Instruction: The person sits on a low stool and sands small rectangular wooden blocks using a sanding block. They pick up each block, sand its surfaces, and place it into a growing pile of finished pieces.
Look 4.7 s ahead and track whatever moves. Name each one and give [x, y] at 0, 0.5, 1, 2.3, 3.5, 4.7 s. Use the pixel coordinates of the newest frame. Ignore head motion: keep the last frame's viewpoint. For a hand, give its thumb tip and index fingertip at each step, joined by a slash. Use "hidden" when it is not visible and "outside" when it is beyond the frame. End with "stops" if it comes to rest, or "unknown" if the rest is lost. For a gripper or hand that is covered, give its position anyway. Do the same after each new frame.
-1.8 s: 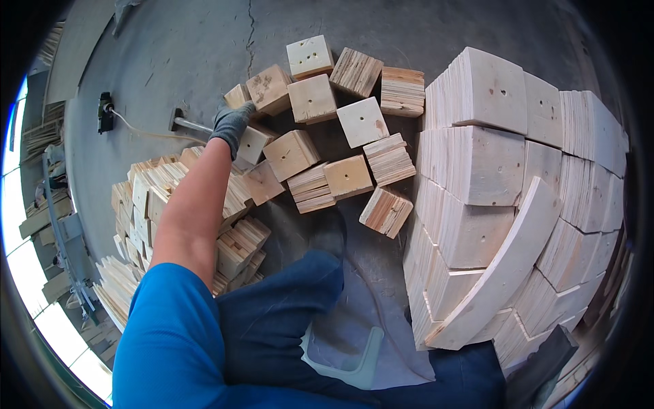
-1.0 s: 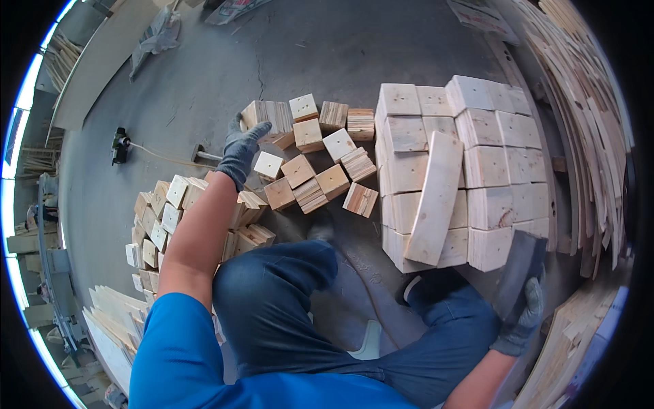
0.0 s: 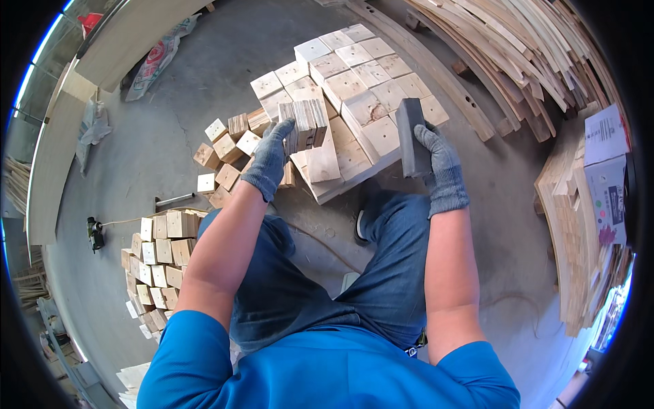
layered wooden block: [304, 125] [318, 129] [314, 133] [320, 149] [328, 147] [327, 151]
dark gray sanding block: [413, 137] [409, 134] [411, 136] [368, 151] [337, 165] [322, 114]
left hand: [290, 120]/[294, 118] [307, 126]/[297, 126] [311, 143]/[277, 126] [329, 173]/[302, 140] [332, 169]/[307, 139] [336, 168]/[309, 139]
right hand: [417, 125]/[413, 121] [411, 124]/[408, 118] [412, 126]/[411, 120] [361, 159]/[376, 127] [328, 183]/[336, 148] [317, 131]/[326, 102]

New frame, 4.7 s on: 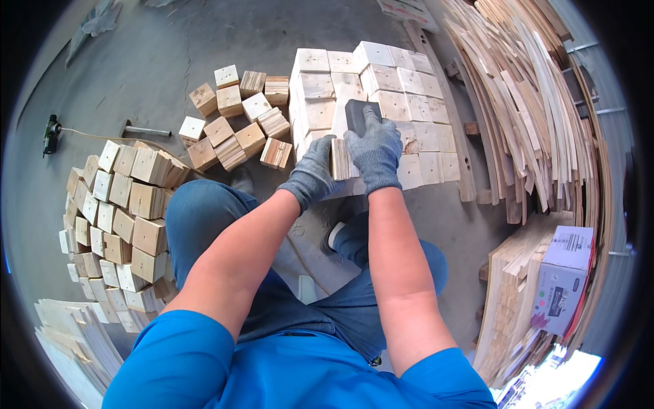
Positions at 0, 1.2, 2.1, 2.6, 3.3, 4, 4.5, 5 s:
dark gray sanding block: [364, 123] [368, 184] [370, 143] [396, 142] [412, 166] [400, 164] stops
left hand: [346, 178]/[334, 138] [344, 178]/[333, 138] [349, 180]/[334, 139] [348, 183]/[332, 137] [332, 180]/[333, 132] [331, 191]/[341, 159] [356, 160]/[359, 147] [327, 229]/[316, 213]
right hand: [351, 136]/[371, 113] [352, 203]/[374, 172] [370, 153]/[371, 126] [387, 149]/[400, 125] [404, 175]/[421, 153] [393, 177]/[410, 153] stops

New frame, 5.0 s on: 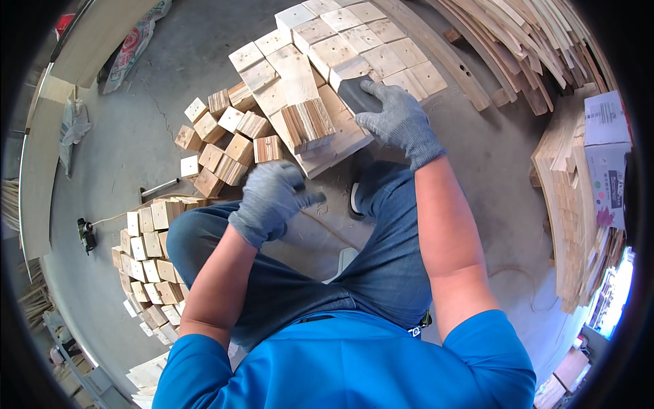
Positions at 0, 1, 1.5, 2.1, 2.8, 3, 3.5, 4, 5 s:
dark gray sanding block: [362, 101] [332, 133] [317, 84] [325, 133] [327, 146] [323, 102] [344, 142] [329, 79] [393, 101]
left hand: [315, 198]/[300, 188] [319, 152]/[281, 110] [321, 148]/[289, 110] [318, 148]/[293, 112] [319, 144]/[291, 112] [320, 147]/[292, 112] [315, 146]/[293, 110] [324, 150]/[292, 111] [302, 150]/[276, 103]
right hand: [359, 118]/[370, 86] [327, 157]/[338, 119] [307, 100]/[317, 73] [317, 153]/[324, 119] [320, 169]/[328, 132] [316, 118]/[326, 87] [336, 160]/[347, 126] [321, 87]/[333, 61] [385, 104]/[403, 82]

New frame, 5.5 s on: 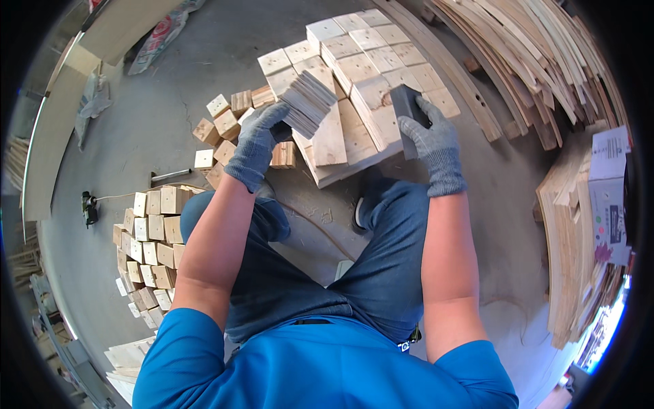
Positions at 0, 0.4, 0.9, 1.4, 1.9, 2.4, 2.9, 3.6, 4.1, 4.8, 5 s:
layered wooden block: [307, 103] [255, 74] [290, 79] [317, 91] [317, 92] [326, 90] [323, 93] [321, 98] [327, 101] stops
dark gray sanding block: [410, 119] [400, 118] [385, 111] [374, 107] [370, 107] [373, 104] [372, 107] [371, 108] [379, 107] stops
left hand: [280, 104]/[287, 102] [219, 85]/[251, 81] [282, 106]/[255, 71] [321, 135]/[276, 70] [312, 128]/[287, 73] [315, 131]/[292, 72] [303, 122]/[298, 74] [295, 125]/[302, 88] [295, 120]/[305, 91] [300, 124]/[304, 92] [301, 122]/[303, 92]
right hand: [400, 121]/[419, 101] [393, 124]/[410, 102] [380, 109]/[392, 92] [373, 96]/[368, 90] [371, 98]/[365, 87] [374, 97]/[369, 83] [373, 99]/[369, 86] [371, 101]/[367, 86] [379, 101]/[375, 85] [375, 104]/[375, 87] [375, 105]/[375, 88]

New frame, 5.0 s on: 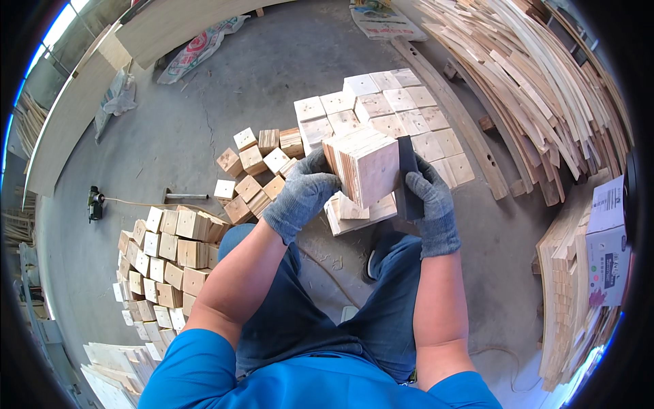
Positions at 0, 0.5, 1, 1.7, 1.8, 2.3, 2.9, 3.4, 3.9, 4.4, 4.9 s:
layered wooden block: [361, 166] [365, 166] [369, 164] [379, 172] [374, 173] [371, 179] [371, 186] [369, 188] [364, 180] [368, 175] [369, 172]
dark gray sanding block: [408, 178] [410, 176] [411, 174] [405, 162] [405, 167] [404, 169] [402, 168] [401, 169] [404, 171] stops
left hand: [338, 181]/[342, 150] [343, 180]/[344, 152] [344, 182]/[346, 154] [353, 204]/[349, 150] [356, 207]/[347, 146] [369, 211]/[350, 151] [368, 203]/[359, 161] [363, 184]/[362, 166] [352, 175]/[354, 164] [355, 182]/[358, 166] [356, 176]/[356, 164]
right hand: [407, 174]/[406, 155] [409, 172]/[411, 156] [412, 169]/[413, 159] [403, 160]/[400, 155] [401, 164]/[401, 158] [404, 163]/[405, 154] [403, 165]/[401, 156] [401, 163]/[401, 156] [402, 162]/[403, 154] [401, 164]/[400, 155] [407, 163]/[407, 154]

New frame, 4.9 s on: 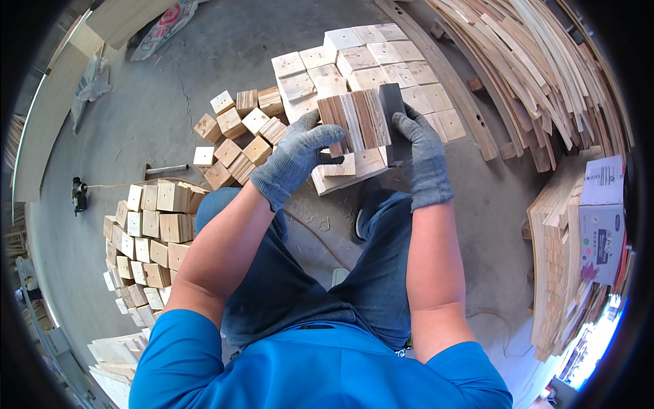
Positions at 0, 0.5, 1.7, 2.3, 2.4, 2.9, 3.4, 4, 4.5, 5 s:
layered wooden block: [354, 123] [337, 111] [343, 113] [350, 117] [351, 119] [354, 122] [354, 123] [348, 120] [337, 117] [335, 128]
left hand: [339, 127]/[339, 116] [297, 95]/[330, 109] [317, 108]/[327, 106] [347, 143]/[309, 92] [350, 148]/[312, 91] [351, 148]/[315, 91] [348, 147]/[322, 97] [337, 142]/[311, 96] [340, 153]/[311, 95] [326, 160]/[308, 103]

